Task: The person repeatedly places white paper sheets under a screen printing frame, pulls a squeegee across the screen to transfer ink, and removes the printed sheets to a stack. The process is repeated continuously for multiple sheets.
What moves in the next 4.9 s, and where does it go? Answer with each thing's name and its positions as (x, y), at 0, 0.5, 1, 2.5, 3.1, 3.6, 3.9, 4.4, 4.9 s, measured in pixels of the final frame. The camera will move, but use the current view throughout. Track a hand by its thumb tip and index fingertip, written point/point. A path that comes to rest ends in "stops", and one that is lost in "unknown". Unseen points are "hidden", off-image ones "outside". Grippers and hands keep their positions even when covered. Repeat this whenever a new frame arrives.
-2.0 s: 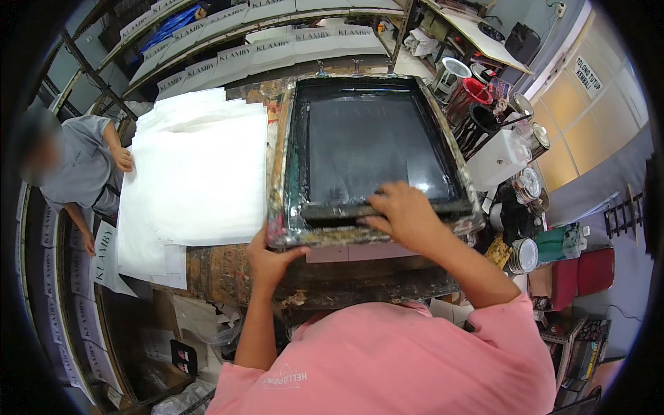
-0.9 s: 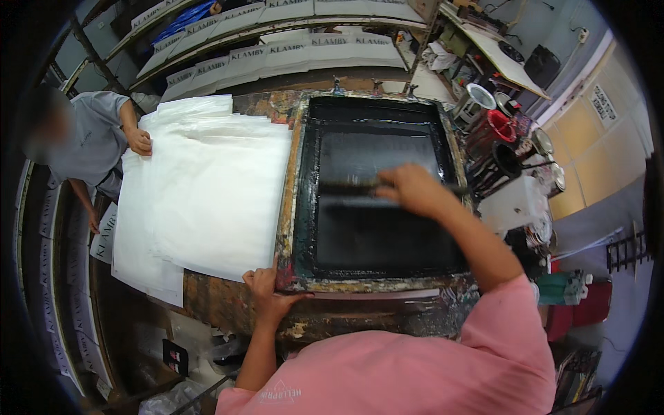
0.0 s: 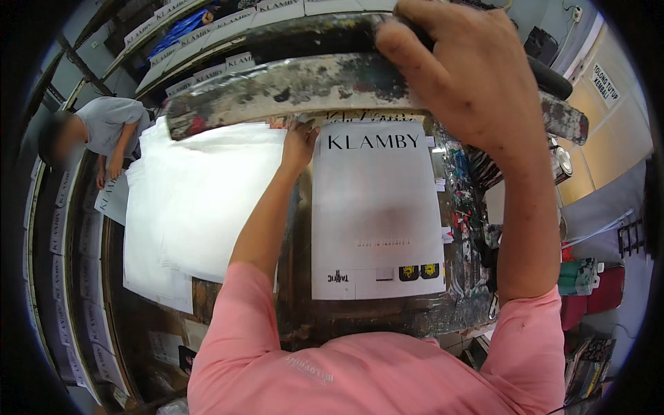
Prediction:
wooden screen printing frame: (363, 88) (363, 62) (338, 102) (402, 128) (381, 188) (377, 191) (378, 193) (373, 188) (352, 172)
long ink-stained squeegee: (410, 39) (405, 15) (426, 54) hidden (387, 176) (377, 128) (382, 169) (390, 257) (405, 208)
white paper sheet: (376, 192) (375, 187) (231, 212) (233, 239) (233, 239) hidden hidden hidden hidden
white paper sheet: (213, 202) (213, 202) hidden (381, 202) hidden hidden hidden hidden hidden
left hand: (319, 130)/(314, 120) (313, 118)/(311, 121) (156, 237)/(158, 241) (435, 287)/(428, 232) (322, 292)/(285, 264) (321, 302)/(284, 286) (315, 306)/(281, 283) (322, 293)/(286, 261) (262, 253)/(222, 212)
right hand: (371, 37)/(409, 30) outside/(427, 27) (387, 39)/(419, 45) (383, 15)/(443, 75) (388, 184)/(377, 170) (364, 135)/(363, 122) (363, 181)/(366, 163) (372, 273)/(383, 257) (388, 222)/(410, 195)

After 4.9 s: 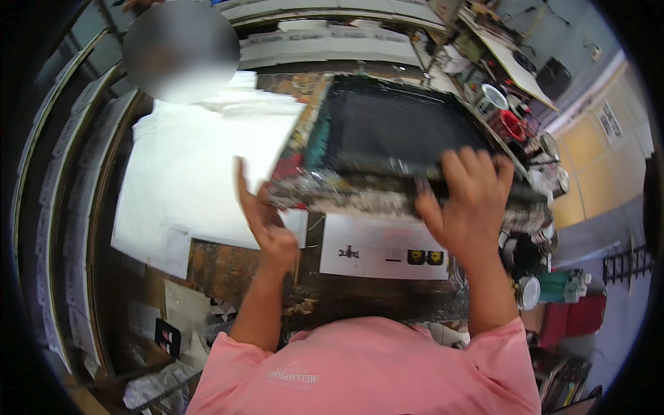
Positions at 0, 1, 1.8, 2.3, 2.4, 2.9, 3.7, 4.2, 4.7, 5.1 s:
wooden screen printing frame: (399, 140) (434, 46) (408, 83) (429, 91) (441, 96) (414, 86) (393, 173) (390, 172) (396, 162) (427, 97)
long ink-stained squeegee: (441, 178) (470, 17) (471, 57) hidden hidden hidden (400, 230) (398, 117) (419, 237) (470, 65)
white paper sheet: hidden (402, 143) (335, 126) (335, 126) (335, 126) (335, 126) hidden hidden hidden hidden
white paper sheet: (226, 176) (226, 176) (274, 171) (391, 179) (393, 181) (400, 185) hidden hidden hidden (417, 167)
left hand: (292, 208)/(251, 164) (321, 105)/(317, 104) (283, 241)/(277, 209) (422, 273)/(427, 213) (425, 275)/(430, 215) (423, 249)/(418, 192) (322, 276)/(295, 234) (324, 279)/(294, 233) (330, 249)/(286, 206) (323, 117)/(320, 115)
right hand: (425, 189)/(447, 168) (454, 19)/(481, 32) (451, 41)/(467, 46) (462, 63)/(474, 72) (467, 67)/(479, 75) (448, 37)/(467, 34) (386, 246)/(388, 219) (382, 122)/(390, 116) (411, 248)/(419, 225) (455, 58)/(466, 49)

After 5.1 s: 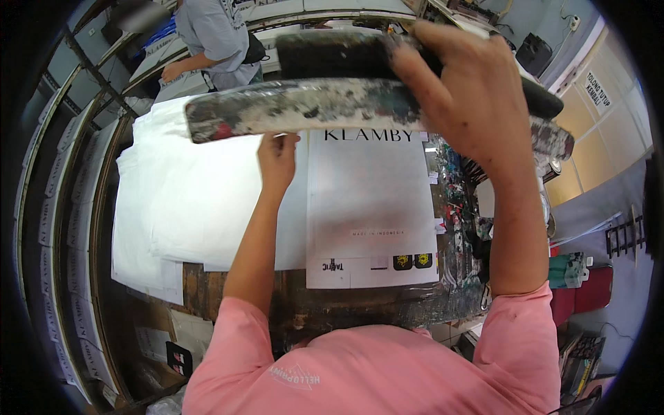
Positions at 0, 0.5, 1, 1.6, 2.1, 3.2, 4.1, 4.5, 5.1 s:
wooden screen printing frame: (373, 106) (351, 37) (350, 102) (375, 86) (419, 98) (372, 176) (372, 183) (375, 181) (372, 145)
long ink-stained squeegee: (420, 60) (420, 58) (421, 57) (447, 54) hidden (378, 129) (381, 227) (387, 249) (407, 109)
white paper sheet: (370, 187) (375, 158) (252, 204) (194, 216) (194, 216) hidden hidden hidden hidden
white paper sheet: (223, 197) (223, 197) (248, 197) (284, 196) (375, 188) hidden hidden hidden (370, 208)
left hand: (291, 132)/(288, 129) (318, 110)/(316, 111) (170, 209)/(173, 214) (326, 284)/(313, 232) (414, 284)/(405, 227) (314, 286)/(277, 252) (301, 289)/(277, 264) (310, 280)/(283, 250) (286, 135)/(272, 122)
right hand: (398, 56)/(415, 42) (393, 5)/(425, 12) (404, 59)/(428, 48) (392, 33)/(428, 47) (427, 72)/(458, 99) (375, 135)/(367, 122) (363, 242)/(364, 218) (363, 259)/(376, 240) (384, 118)/(416, 94)

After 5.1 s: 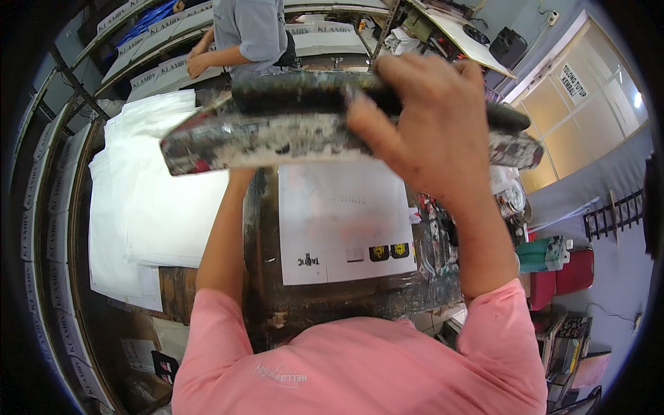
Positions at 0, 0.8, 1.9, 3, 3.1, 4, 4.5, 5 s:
wooden screen printing frame: (342, 133) (353, 62) (347, 97) (351, 156) (349, 163) (342, 176) (349, 167) (364, 99)
long ink-stained squeegee: (379, 95) (389, 24) (427, 77) (382, 154) (374, 211) (340, 119) (376, 235) (405, 55)
white paper sheet: (342, 197) (334, 165) (170, 215) hidden hidden hidden hidden hidden
white paper sheet: (182, 213) (182, 213) (298, 193) (358, 238) stops
left hand: (256, 130)/(242, 118) (242, 137)/(240, 138) (338, 263)/(328, 207) (238, 215)/(194, 172) (273, 252)/(238, 215) (289, 295)/(253, 262) (283, 272)/(244, 241) (252, 127)/(252, 123)
right hand: (355, 104)/(388, 80) (357, 20)/(392, 19) (361, 39)/(399, 62) (346, 161)/(371, 129) (346, 222)/(357, 192) (323, 126)/(328, 116) (353, 249)/(358, 230) (372, 40)/(407, 50)

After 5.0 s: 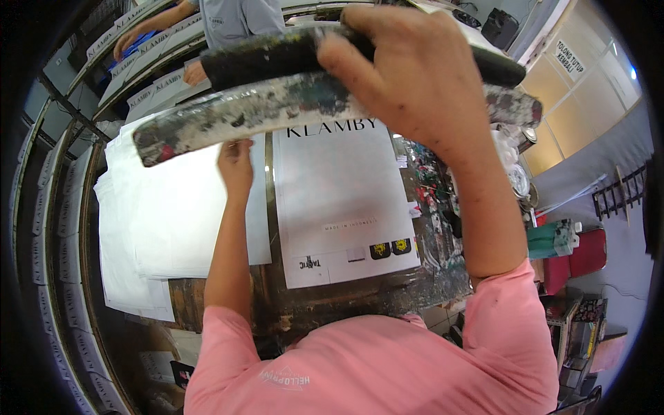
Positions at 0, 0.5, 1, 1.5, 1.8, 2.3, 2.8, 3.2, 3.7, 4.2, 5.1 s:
wooden screen printing frame: (327, 102) (315, 44) (313, 96) (306, 111) (313, 95) (358, 87) (345, 103) (339, 171) (340, 172) (341, 177) (342, 160)
long ink-stained squeegee: (363, 50) (359, 48) (355, 45) (364, 55) (367, 57) (370, 60) (373, 63) (347, 156) (334, 109) (346, 176) (371, 209)
white paper sheet: (340, 185) (342, 167) (276, 195) (178, 211) (178, 211) (178, 211) (178, 211) hidden hidden hidden hidden
white paper sheet: (192, 213) (192, 213) (192, 213) (192, 213) (278, 190) (339, 182) stops
left hand: (244, 136)/(244, 133) (281, 118)/(279, 115) (183, 195)/(186, 200) (206, 241)/(181, 225) (316, 278)/(297, 221) (407, 265)/(386, 212) (264, 195)/(215, 161) (297, 284)/(253, 258) (302, 296)/(255, 263) (291, 291)/(258, 273) (248, 250)/(209, 222)
right hand: (321, 41)/(369, 43) (334, 3)/(385, 19) (325, 30)/(375, 41) (331, 42)/(376, 51) (324, 18)/(377, 43) (339, 49)/(398, 75) (335, 81)/(358, 64) (342, 164)/(334, 148) (324, 119)/(320, 107) (329, 190)/(329, 172) (333, 226)/(355, 202)

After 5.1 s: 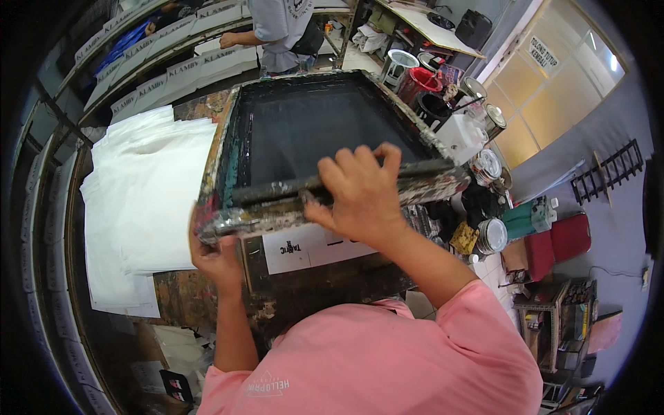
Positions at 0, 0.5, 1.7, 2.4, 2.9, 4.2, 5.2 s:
wooden screen printing frame: (316, 140) (280, 56) (268, 93) (285, 75) (284, 75) (318, 171) (310, 105)
long ink-stained squeegee: (344, 181) (305, 15) (324, 46) hidden hidden (311, 123) (338, 72)
white paper sheet: (164, 197) (164, 197) (195, 207) (320, 166) (322, 167) hidden (318, 163)
left hand: (231, 230)/(194, 207) (260, 107)/(247, 100) (205, 244)/(193, 219) (361, 241)/(360, 186) (356, 220)/(335, 157) (280, 287)/(240, 266) (189, 152)/(179, 143)
right hand: (310, 199)/(329, 175) (290, 21)/(317, 10) (309, 42)/(335, 25) (321, 61)/(352, 61) (301, 19)/(333, 27) (296, 135)/(301, 122) (301, 74)/(332, 64)

